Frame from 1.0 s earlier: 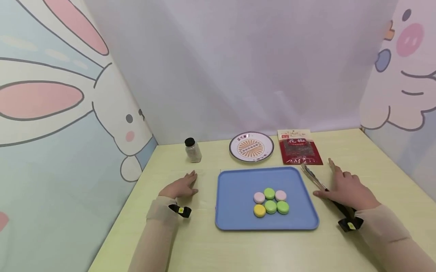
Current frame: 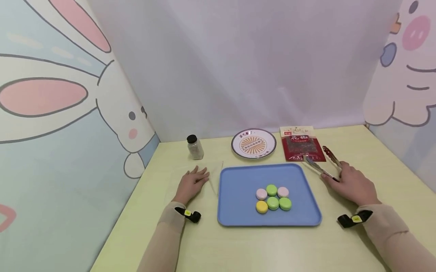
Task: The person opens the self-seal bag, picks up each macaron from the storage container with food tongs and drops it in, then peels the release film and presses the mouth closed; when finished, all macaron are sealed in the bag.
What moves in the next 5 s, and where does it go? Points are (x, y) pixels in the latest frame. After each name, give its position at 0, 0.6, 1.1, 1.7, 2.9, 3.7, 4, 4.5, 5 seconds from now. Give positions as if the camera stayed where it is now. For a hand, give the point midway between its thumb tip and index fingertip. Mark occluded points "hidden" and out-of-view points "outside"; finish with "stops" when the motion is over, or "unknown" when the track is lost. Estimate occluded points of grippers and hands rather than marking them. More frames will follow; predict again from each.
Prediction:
metal food tongs: (331, 169) (332, 169) (331, 169) (331, 169) (331, 168) (331, 169) (331, 169) (330, 168) (295, 177)
clear self-seal bag: (200, 180) (199, 179) (199, 179) (199, 179) (200, 179) (201, 179) (201, 177) (201, 177) (208, 172)
right hand: (336, 176) (336, 176) (335, 175) (335, 176) (335, 176) (335, 175) (335, 176) (334, 176) (294, 182)

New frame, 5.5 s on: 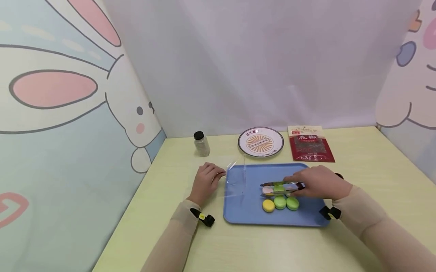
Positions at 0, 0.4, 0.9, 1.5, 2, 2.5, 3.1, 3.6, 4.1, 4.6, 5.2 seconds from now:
metal food tongs: (289, 188) (274, 172) (244, 180) (235, 182) (234, 181) (270, 176) (306, 208) (307, 209) (303, 200) stops
pink macaron: (268, 190) (250, 172) (226, 182) hidden hidden hidden hidden hidden hidden hidden hidden
right hand: (291, 193) (275, 178) (245, 184) (232, 185) (233, 184) (272, 181) (313, 212) (313, 214) (304, 204) stops

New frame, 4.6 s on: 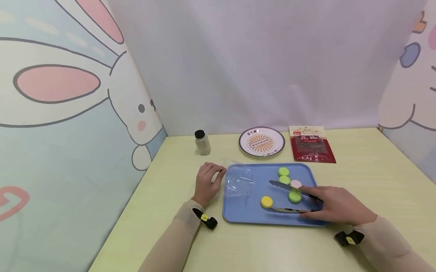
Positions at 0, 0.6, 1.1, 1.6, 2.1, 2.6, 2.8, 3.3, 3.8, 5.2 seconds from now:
metal food tongs: (301, 202) (300, 203) (294, 207) (292, 208) (291, 206) (290, 202) (290, 201) (285, 195) (278, 196) (309, 176)
yellow macaron: (266, 202) (266, 202) (265, 201) (264, 204) (263, 201) (263, 196) (263, 193) (260, 183) (255, 184) (233, 183)
right hand: (303, 206) (303, 206) (305, 218) (303, 220) (303, 219) (304, 216) (302, 214) (297, 210) (290, 212) (318, 189)

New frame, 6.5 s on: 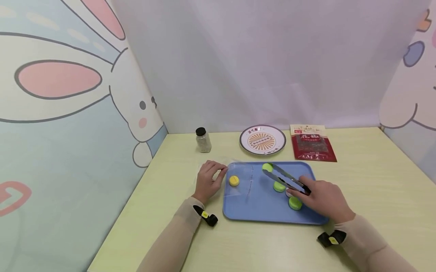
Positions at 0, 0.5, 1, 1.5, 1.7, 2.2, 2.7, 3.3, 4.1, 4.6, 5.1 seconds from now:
metal food tongs: (289, 181) (265, 188) (250, 183) (248, 184) (248, 184) (249, 179) (248, 179) (255, 180) (311, 194) stops
green macaron: (267, 168) (244, 177) (230, 175) (228, 179) stops
right hand: (299, 196) (273, 200) (258, 193) (254, 193) (254, 192) (255, 190) (254, 190) (262, 192) (316, 198) (314, 203) (313, 202)

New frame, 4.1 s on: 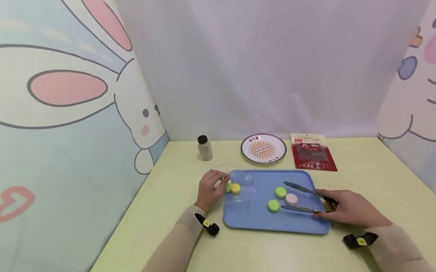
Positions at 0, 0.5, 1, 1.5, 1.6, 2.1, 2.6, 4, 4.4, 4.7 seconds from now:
metal food tongs: (312, 202) (310, 204) (309, 203) (310, 202) (310, 201) (310, 203) (310, 200) (286, 189) (258, 183) (256, 182)
pink macaron: (291, 199) (292, 199) (290, 199) (290, 199) (290, 198) (290, 198) (291, 192) (268, 183) (243, 178) (244, 178)
right hand: (318, 205) (316, 211) (314, 209) (315, 208) (314, 207) (317, 212) (316, 208) (296, 202) (264, 193) (262, 192)

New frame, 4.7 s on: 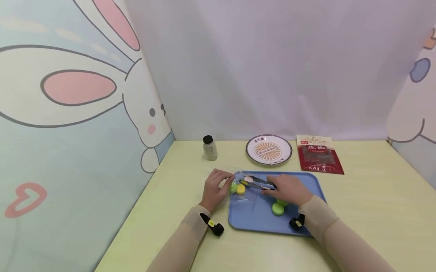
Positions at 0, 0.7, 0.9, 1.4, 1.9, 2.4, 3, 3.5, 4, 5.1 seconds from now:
metal food tongs: (261, 184) (260, 184) (260, 184) (271, 186) (312, 198) (305, 193) (252, 183) (250, 181) (280, 191) (299, 208)
green macaron: (282, 201) (282, 201) (282, 201) (282, 201) (282, 201) (282, 184) (236, 178) (237, 178) (237, 183) (237, 183)
green macaron: (278, 209) (278, 209) (278, 209) (278, 209) (278, 209) (278, 209) (278, 209) (278, 209) (278, 209) (274, 199)
right hand: (267, 193) (266, 194) (266, 195) (283, 198) (320, 210) (314, 205) (256, 193) (255, 192) (289, 206) (309, 222)

